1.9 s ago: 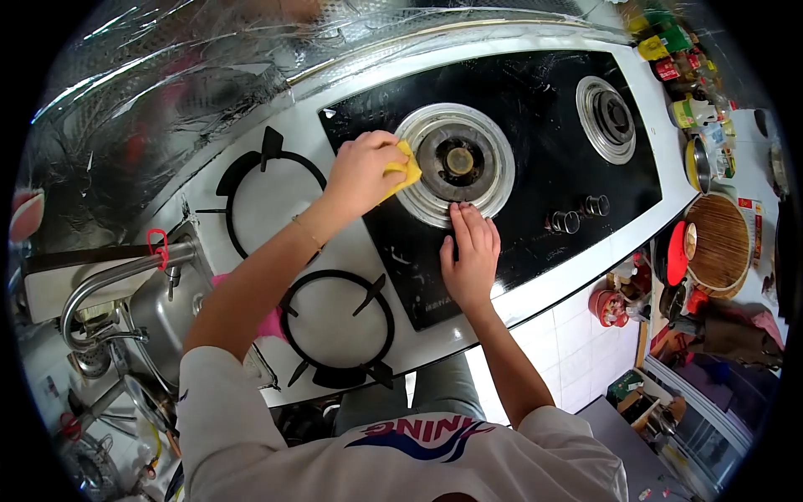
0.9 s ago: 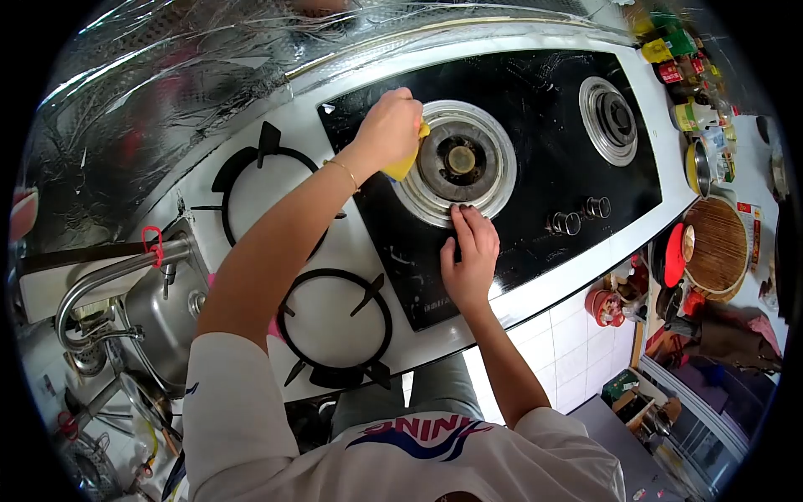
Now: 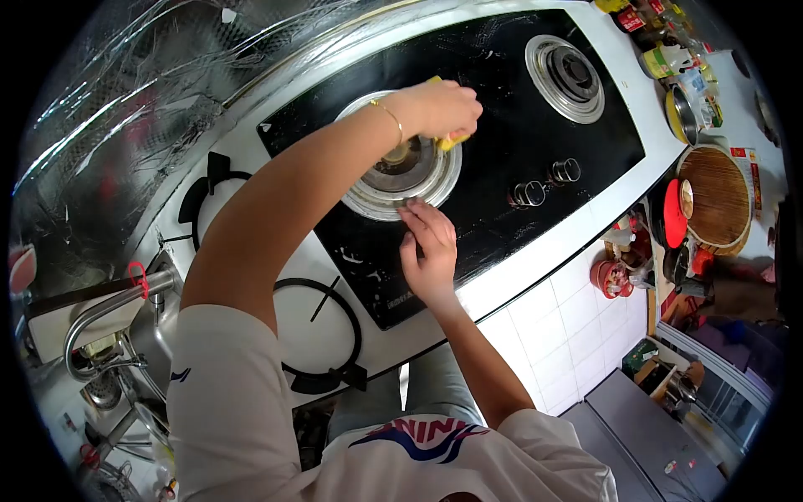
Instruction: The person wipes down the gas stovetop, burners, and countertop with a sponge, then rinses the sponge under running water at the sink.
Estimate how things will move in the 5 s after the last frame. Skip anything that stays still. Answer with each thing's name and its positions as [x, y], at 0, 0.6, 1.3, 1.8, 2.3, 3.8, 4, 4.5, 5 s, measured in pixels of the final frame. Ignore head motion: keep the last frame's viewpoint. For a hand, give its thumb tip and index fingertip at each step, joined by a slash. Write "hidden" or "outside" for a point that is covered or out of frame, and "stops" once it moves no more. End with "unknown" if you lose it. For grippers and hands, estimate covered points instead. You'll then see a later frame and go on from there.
yellow and blue sponge: [448, 125] [458, 160] [416, 215] [435, 201] [453, 159] [404, 91] [398, 91] [429, 199] [345, 222]
left hand: [446, 134]/[447, 134] [445, 212]/[452, 208] [355, 212]/[332, 172] [364, 212]/[336, 157] [364, 213]/[336, 155] [362, 213]/[332, 148] unknown
right hand: [410, 236]/[405, 212] [485, 234]/[483, 225] [401, 238]/[412, 203] [421, 223]/[430, 191] [449, 182]/[449, 154] [433, 111]/[400, 102] [426, 110]/[394, 103] [425, 216]/[434, 176] [335, 234]/[353, 207]

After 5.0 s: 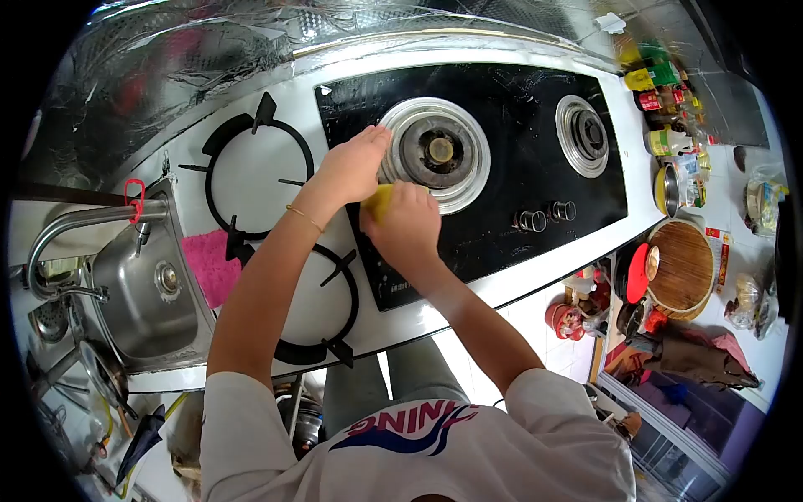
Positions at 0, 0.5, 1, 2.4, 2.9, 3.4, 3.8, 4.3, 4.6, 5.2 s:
yellow and blue sponge: [380, 201] [414, 227] [384, 213] [403, 222] [405, 195] [422, 202] [385, 166] [395, 193] [418, 205] [453, 217]
left hand: [373, 170]/[386, 132] [358, 172]/[383, 138] [363, 174]/[384, 140] [367, 197]/[388, 179] [378, 184]/[392, 168] [363, 172]/[375, 153] [372, 166]/[384, 148] [356, 173]/[371, 151] [378, 172]/[393, 151] [369, 173]/[383, 153]
right hand: [367, 209]/[392, 190] [409, 227]/[432, 199] [386, 210]/[402, 181] [405, 250]/[411, 211] [410, 208]/[417, 194] [422, 218]/[431, 194] [382, 190]/[388, 175] [401, 209]/[406, 197] [424, 221]/[430, 196] [453, 230]/[458, 209]

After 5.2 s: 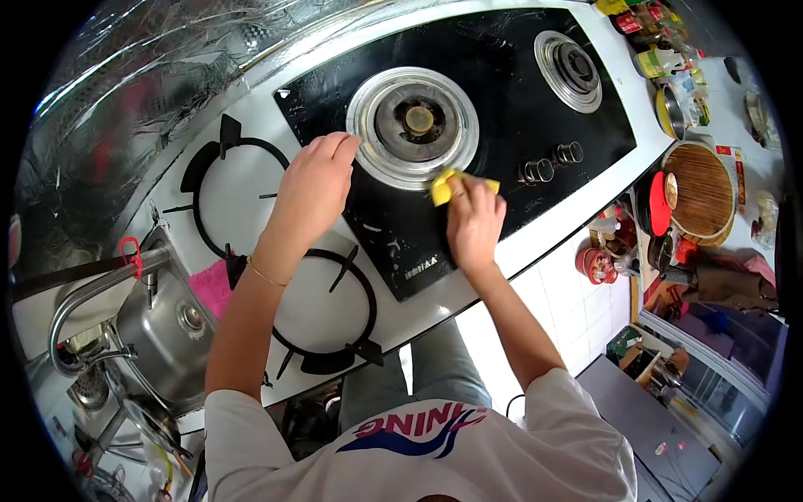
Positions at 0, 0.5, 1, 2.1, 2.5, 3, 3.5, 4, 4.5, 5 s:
yellow and blue sponge: [450, 187] [471, 151] [466, 93] [379, 80] [382, 78] [461, 95] [349, 115] [371, 85] [424, 76] [358, 103]
left hand: [346, 165]/[355, 140] [370, 158]/[381, 133] [352, 140]/[360, 112] [313, 144]/[316, 116] [318, 141]/[322, 112] [323, 140]/[326, 111] [297, 149]/[299, 118] [288, 175]/[287, 145] [325, 161]/[328, 132] [347, 152]/[351, 123]
right hand: [455, 200]/[454, 177] [459, 168]/[475, 148] [471, 111]/[463, 94] [394, 82]/[384, 73] [392, 83]/[381, 71] [449, 96]/[449, 80] [346, 131]/[342, 133] [388, 88]/[369, 81] [420, 78]/[416, 63] [370, 99]/[353, 91]

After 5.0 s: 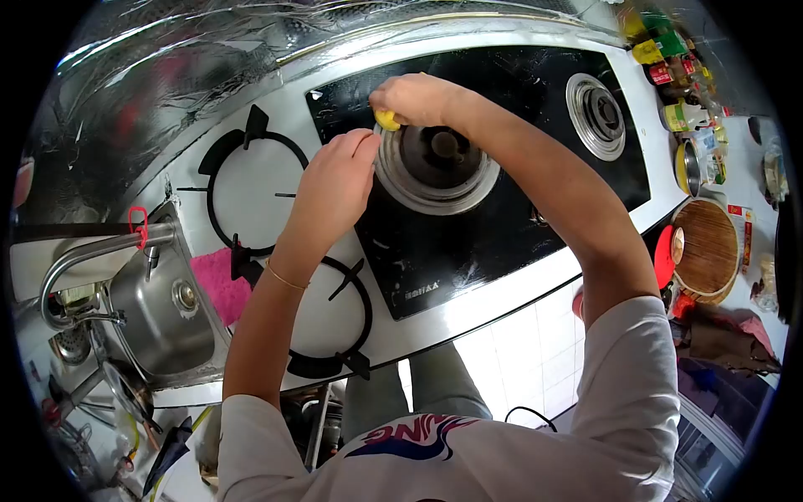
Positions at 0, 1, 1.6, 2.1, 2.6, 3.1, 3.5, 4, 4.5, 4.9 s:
yellow and blue sponge: [388, 118] [388, 105] [492, 156] [421, 235] [556, 90] [555, 127] [580, 148] [535, 178] [588, 219] [551, 233]
left hand: [370, 166]/[378, 138] [373, 147]/[381, 120] [375, 167]/[385, 139] [392, 188]/[403, 159] [400, 197]/[411, 165] [423, 183]/[433, 154] [472, 188]/[484, 160] [494, 204]/[505, 176] [444, 220]/[456, 184] [409, 262]/[424, 226]
right hand: [400, 116]/[385, 105] [394, 115]/[394, 92] [490, 165]/[497, 149] [430, 249]/[429, 230] [549, 101]/[560, 90] [564, 143]/[557, 123] [588, 163]/[582, 144] [552, 182]/[541, 171] [580, 240]/[583, 242] [525, 240]/[532, 245]

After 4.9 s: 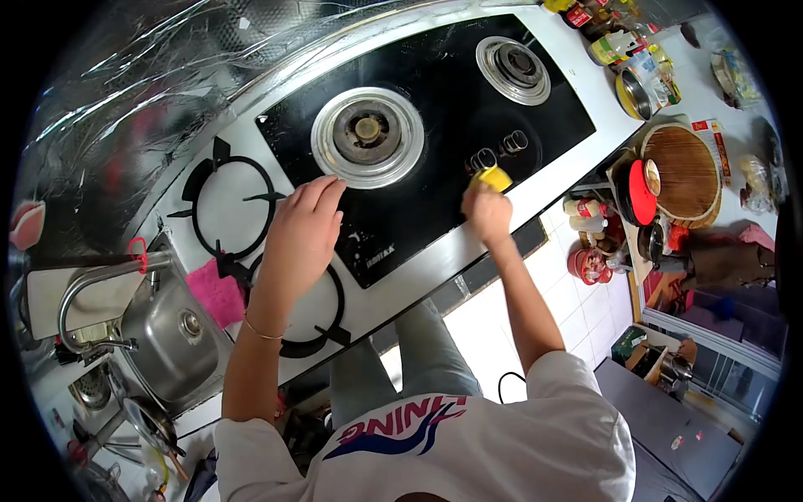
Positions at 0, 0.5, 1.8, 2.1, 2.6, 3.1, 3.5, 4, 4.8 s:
yellow and blue sponge: [492, 181] [464, 189] [261, 296] [170, 347] [167, 338] [163, 328] [175, 337] [164, 338] hidden
right hand: [468, 194]/[477, 197] [442, 206]/[451, 208] [279, 303]/[268, 304] [177, 345]/[175, 343] [151, 278]/[167, 280] [151, 286]/[168, 290] [159, 306]/[169, 315] [169, 323]/[170, 326] [165, 332]/[165, 331]

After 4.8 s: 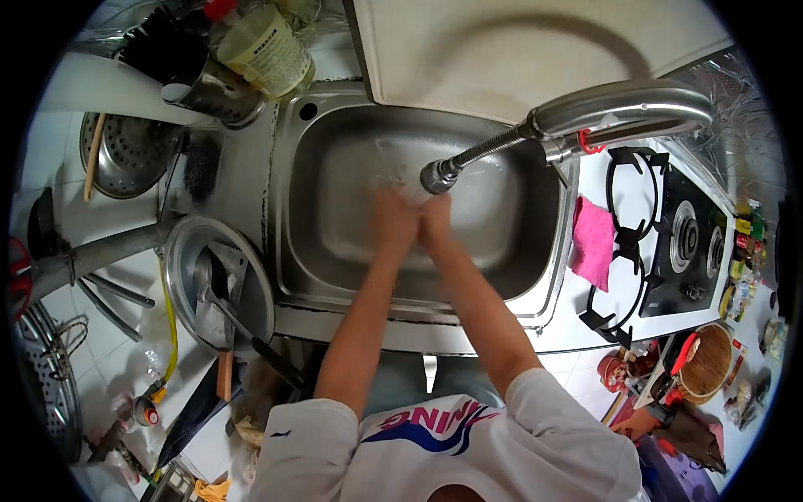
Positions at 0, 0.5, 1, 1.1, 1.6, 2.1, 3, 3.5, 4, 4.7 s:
yellow and blue sponge: hidden hidden [404, 198] [406, 198] [405, 194] [410, 196] [419, 199] [407, 183] [423, 205] [402, 184]
left hand: [401, 198]/[400, 194] [398, 179]/[399, 181] [372, 181]/[375, 179] [390, 183]/[390, 177] [417, 201]/[415, 173] [404, 180]/[414, 172] [401, 177]/[401, 172] [431, 181]/[428, 170] [419, 179]/[427, 172] [392, 187]/[383, 183]
right hand: [409, 187]/[408, 185] [406, 194]/[403, 193] [425, 189]/[420, 184] [426, 187]/[418, 184] [434, 203]/[435, 199] [431, 196]/[415, 196] [447, 196]/[430, 188] [451, 216]/[451, 213] [440, 197]/[425, 204] [434, 184]/[422, 175]

